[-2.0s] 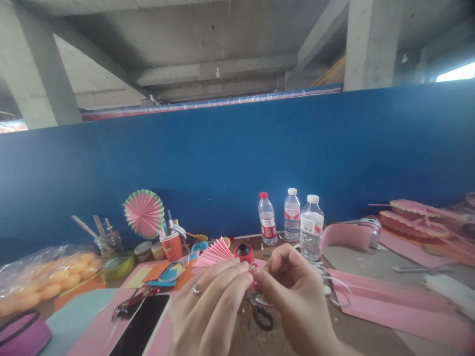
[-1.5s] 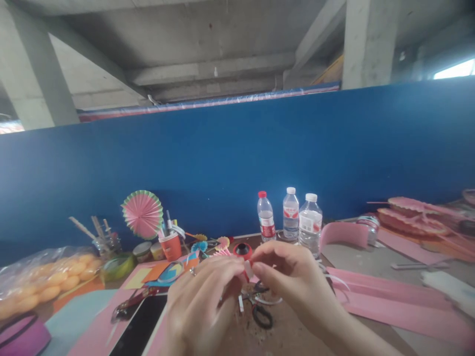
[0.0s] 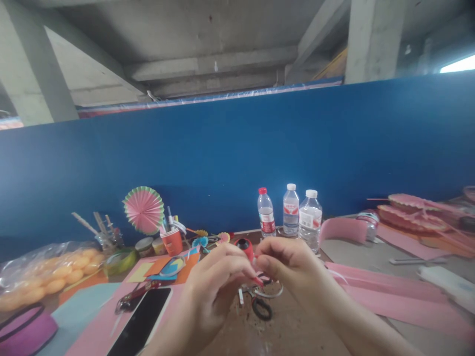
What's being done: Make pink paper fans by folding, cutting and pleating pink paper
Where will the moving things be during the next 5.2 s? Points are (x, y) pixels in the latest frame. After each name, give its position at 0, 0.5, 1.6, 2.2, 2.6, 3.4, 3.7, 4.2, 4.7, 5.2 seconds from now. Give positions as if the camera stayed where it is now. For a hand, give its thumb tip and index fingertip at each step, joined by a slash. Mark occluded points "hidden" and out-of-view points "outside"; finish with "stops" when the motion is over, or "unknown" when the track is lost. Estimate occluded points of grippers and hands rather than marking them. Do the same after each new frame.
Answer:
pink pleated paper fan: (251, 269) (254, 264) (259, 267) (257, 268) (260, 270) (248, 267) (246, 267) (249, 265) (251, 270) (260, 274)
left hand: (242, 271)/(254, 282) (239, 265)/(250, 273) (243, 286)/(262, 285) (245, 283)/(262, 281) (246, 283)/(260, 283) (233, 264)/(242, 274) (234, 264)/(241, 271) (237, 264)/(243, 274) (241, 264)/(249, 276) (246, 274)/(256, 283)
right hand: (254, 256)/(259, 268) (269, 259)/(255, 260) (268, 270)/(262, 283) (268, 267)/(266, 281) (272, 263)/(268, 273) (280, 243)/(293, 262) (288, 255)/(276, 270) (260, 257)/(253, 249) (255, 266)/(255, 267) (266, 273)/(262, 269)

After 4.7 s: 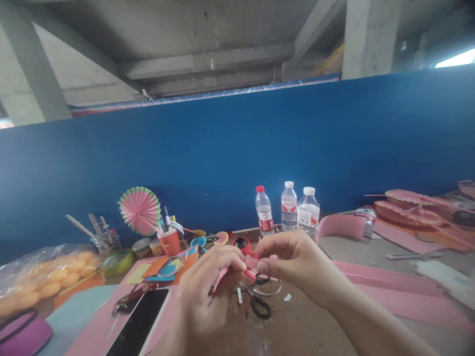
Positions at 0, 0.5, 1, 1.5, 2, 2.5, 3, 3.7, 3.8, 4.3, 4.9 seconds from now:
pink pleated paper fan: (247, 271) (256, 275) (253, 277) (242, 285) (245, 257) (244, 259) (246, 265) (273, 313) (271, 315) (244, 280) (250, 318)
left hand: (236, 265)/(245, 277) (241, 276)/(253, 285) (244, 277)/(250, 288) (243, 274)/(238, 275) (233, 259)/(238, 260) (236, 264)/(240, 258) (242, 270)/(244, 267) (265, 290)/(281, 319) (263, 284)/(283, 299) (235, 255)/(241, 244) (230, 283)/(245, 280)
right hand: (251, 267)/(251, 268) (262, 274)/(259, 270) (265, 270)/(257, 280) (259, 278)/(250, 248) (252, 262)/(249, 249) (249, 267)/(250, 252) (251, 270)/(251, 274) (270, 328)/(276, 287) (270, 316)/(271, 273) (245, 257)/(242, 257) (262, 269)/(254, 257)

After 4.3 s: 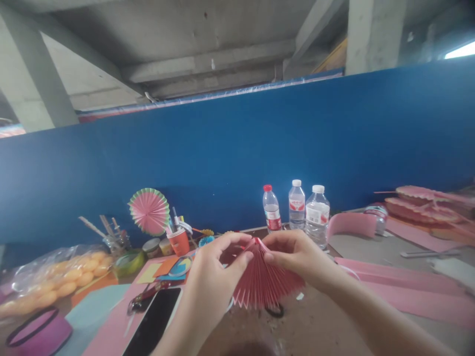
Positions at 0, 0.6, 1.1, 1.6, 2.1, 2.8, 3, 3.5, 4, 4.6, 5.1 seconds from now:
pink pleated paper fan: (261, 278) (269, 316) (282, 313) (241, 263) (273, 258) (269, 276) (270, 279) (269, 280) (268, 272) (254, 260) (263, 265)
left hand: (251, 253)/(256, 242) (246, 280)/(262, 277) (262, 288)/(267, 275) (241, 262)/(247, 257) (251, 276)/(252, 285) (246, 270)/(248, 273) (247, 271)/(249, 274) (244, 270)/(245, 276) (242, 270)/(243, 277) (240, 274)/(235, 273) (250, 282)/(243, 264)
right hand: (261, 255)/(257, 255) (278, 267)/(269, 255) (282, 232)/(270, 255) (255, 262)/(256, 261) (284, 242)/(284, 243) (282, 271)/(283, 269) (281, 265)/(285, 270) (279, 268)/(281, 270) (281, 261)/(281, 262) (292, 246)/(284, 257) (286, 255)/(283, 259)

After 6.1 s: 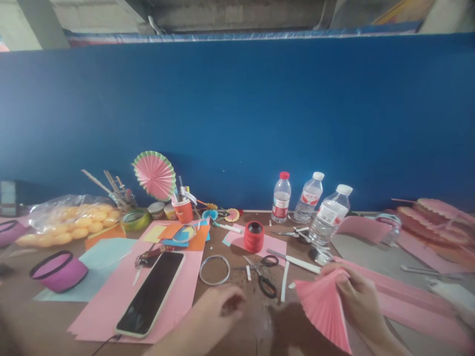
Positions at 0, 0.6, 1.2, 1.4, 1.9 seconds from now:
pink pleated paper fan: (325, 305) (284, 260) stops
left hand: (240, 318)/(249, 309) (170, 323)/(173, 340) (179, 331)/(188, 337) (180, 327)/(181, 339) (161, 316)/(170, 323)
right hand: (334, 272)/(323, 276) (298, 270)/(298, 254) (299, 276)/(295, 265) (281, 303)/(268, 297) (181, 343)/(183, 336)

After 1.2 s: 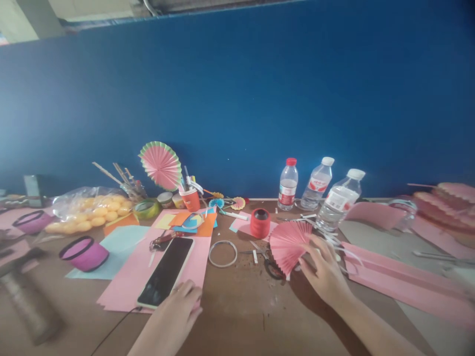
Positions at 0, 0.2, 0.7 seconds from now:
left hand: (191, 304)/(199, 309) (192, 301)/(194, 310) (175, 292)/(183, 297)
right hand: (303, 258)/(300, 248) (285, 282)/(273, 277) (194, 314)/(195, 308)

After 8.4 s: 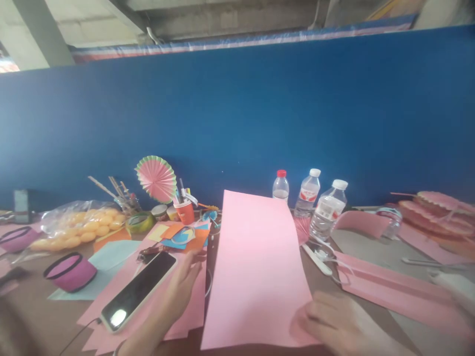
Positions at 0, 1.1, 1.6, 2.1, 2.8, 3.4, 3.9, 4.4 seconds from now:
pink paper sheet: (258, 272) (266, 275) (265, 276) (266, 275) (264, 279) (264, 277) (277, 295) (277, 295)
smartphone: (140, 290) (140, 290) (140, 290) (140, 290) (140, 290) (152, 282) (153, 279) (171, 276)
left hand: (200, 263)/(205, 255) (238, 314)/(252, 307) (245, 316)/(244, 278) (237, 304)/(238, 274) (237, 311)/(236, 274) (150, 273)/(147, 255) (148, 291)/(141, 259) (162, 301)/(155, 262)
right hand: (314, 330)/(306, 334) (274, 323)/(262, 305) (266, 325)/(262, 312) (254, 327)/(249, 285) (248, 322)/(245, 273) (261, 318)/(249, 279) unknown

